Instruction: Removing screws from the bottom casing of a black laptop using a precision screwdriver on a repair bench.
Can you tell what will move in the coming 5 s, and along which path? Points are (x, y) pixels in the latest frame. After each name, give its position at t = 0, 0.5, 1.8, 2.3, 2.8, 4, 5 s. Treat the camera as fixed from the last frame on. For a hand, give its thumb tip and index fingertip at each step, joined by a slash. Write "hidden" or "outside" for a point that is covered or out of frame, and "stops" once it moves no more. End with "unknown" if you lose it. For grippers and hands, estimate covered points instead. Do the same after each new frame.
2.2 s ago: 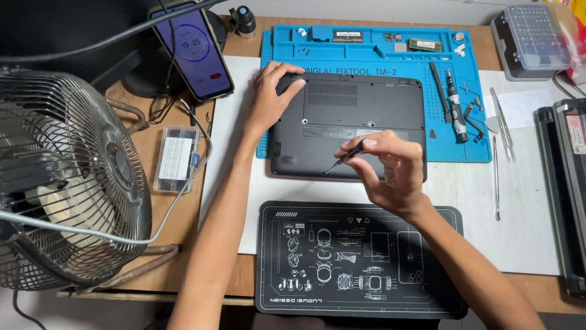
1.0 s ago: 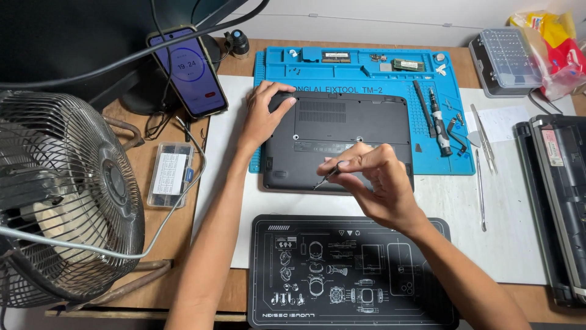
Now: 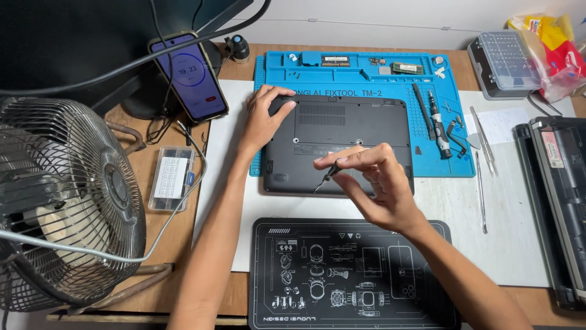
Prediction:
black precision screwdriver with blue cap: (330, 174) (329, 175) (333, 174) (328, 170) (330, 169) (439, 69) (444, 63)
left hand: (293, 103)/(295, 94) (293, 102)/(294, 95) (293, 102)/(294, 94) (293, 102)/(295, 94) (292, 102)/(294, 95) (291, 103)/(293, 97) (282, 96)/(289, 93)
right hand: (335, 179)/(340, 167) (335, 182)/(341, 166) (336, 180)/(348, 163) (334, 175)/(342, 152) (338, 173)/(350, 150) (442, 49)/(482, 37) (470, 43)/(486, 26)

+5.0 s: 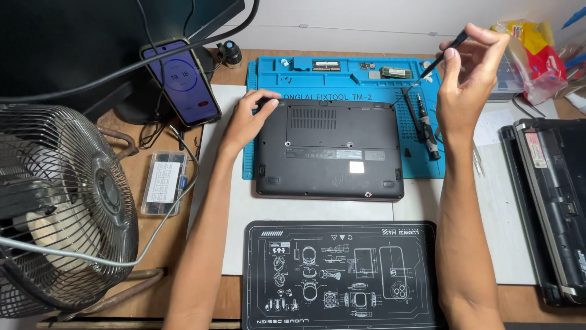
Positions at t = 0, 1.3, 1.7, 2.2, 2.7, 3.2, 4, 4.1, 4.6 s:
black precision screwdriver with blue cap: (430, 68) (435, 72) (431, 72) (430, 69) (428, 69) (449, 61) (429, 98) (432, 105) (434, 117)
left hand: (275, 101)/(282, 98) outside/(329, 294) (264, 163)/(271, 154) (262, 105)/(268, 105) (263, 108)/(267, 104) (266, 109)/(269, 104) stops
right hand: (454, 49)/(468, 33) (456, 48)/(476, 37) (441, 50)/(471, 42) (442, 50)/(464, 39) (437, 51)/(464, 38) (459, 48)/(491, 28) (434, 87)/(462, 56) (443, 95)/(471, 66) (453, 107)/(475, 88)

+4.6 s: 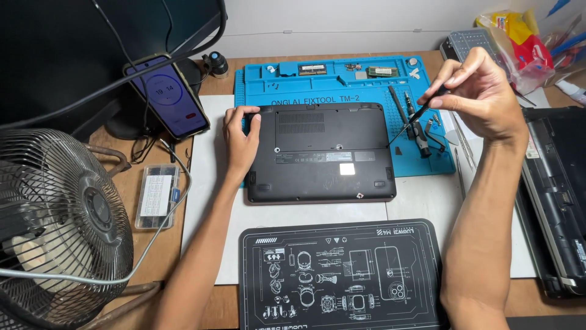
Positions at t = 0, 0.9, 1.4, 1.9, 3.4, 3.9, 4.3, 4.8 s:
black precision screwdriver with blue cap: (418, 114) (417, 114) (415, 111) (416, 111) (417, 108) (413, 108) (420, 102) (406, 82)
right hand: (435, 103)/(455, 84) (437, 104)/(455, 83) (436, 101)/(449, 79) (438, 99)/(450, 80) (430, 98)/(451, 72) (429, 98)/(442, 74) (440, 88)/(461, 63) (424, 63)/(454, 40)

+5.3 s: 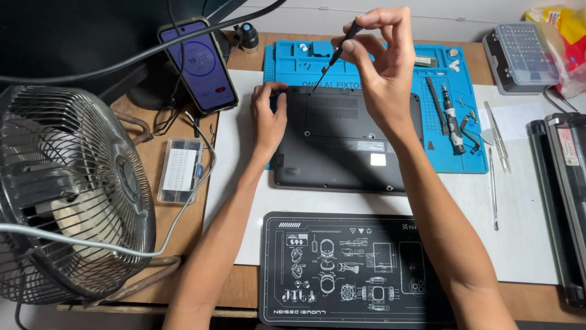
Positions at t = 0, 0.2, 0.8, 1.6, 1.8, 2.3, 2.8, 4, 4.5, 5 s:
black precision screwdriver with blue cap: (335, 56) (323, 58) (321, 56) (319, 52) (312, 49) (292, 51) (291, 53) (283, 51) (287, 48) (290, 49)
right hand: (346, 44)/(366, 26) (332, 43)/(349, 27) (328, 42)/(344, 25) (324, 36)/(335, 16) (320, 32)/(333, 11) (300, 38)/(309, 19) (297, 40)/(304, 22) (276, 36)/(288, 18) (284, 34)/(288, 14) (286, 37)/(291, 14)

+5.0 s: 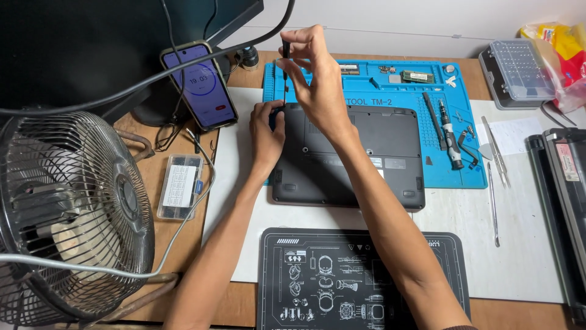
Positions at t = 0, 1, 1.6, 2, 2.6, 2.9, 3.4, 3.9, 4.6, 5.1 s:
black precision screwdriver with blue cap: (285, 72) (281, 104) (278, 113) (328, 59) (318, 71) (309, 73) (316, 76) (317, 75) (347, 84) (456, 154)
right hand: (281, 60)/(286, 39) (277, 91)/(283, 66) (272, 103)/(277, 81) (328, 44)/(348, 19) (310, 54)/(329, 32) (298, 61)/(309, 44) (308, 54)/(325, 39) (311, 54)/(324, 40) (349, 75)/(382, 48) (469, 147)/(517, 141)

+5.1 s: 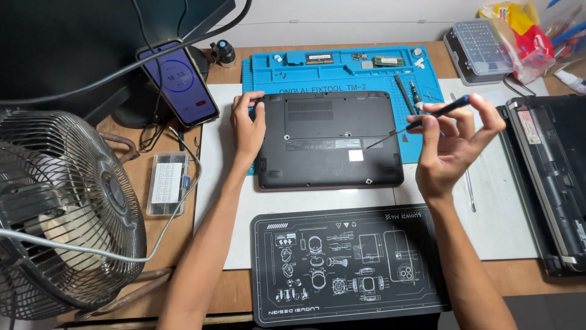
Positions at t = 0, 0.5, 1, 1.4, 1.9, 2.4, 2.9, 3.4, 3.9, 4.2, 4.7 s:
black precision screwdriver with blue cap: (418, 122) (457, 145) (452, 150) (451, 151) (442, 157) (446, 161) (448, 161) (445, 160) (447, 162) stops
right hand: (430, 115)/(467, 103) (473, 138)/(513, 132) (463, 146)/(500, 145) (463, 148)/(497, 143) (451, 148)/(479, 143) (463, 150)/(483, 154) (470, 152)/(486, 156) (464, 154)/(483, 152) (463, 154)/(485, 155) (468, 155)/(491, 151) (471, 143)/(495, 144)

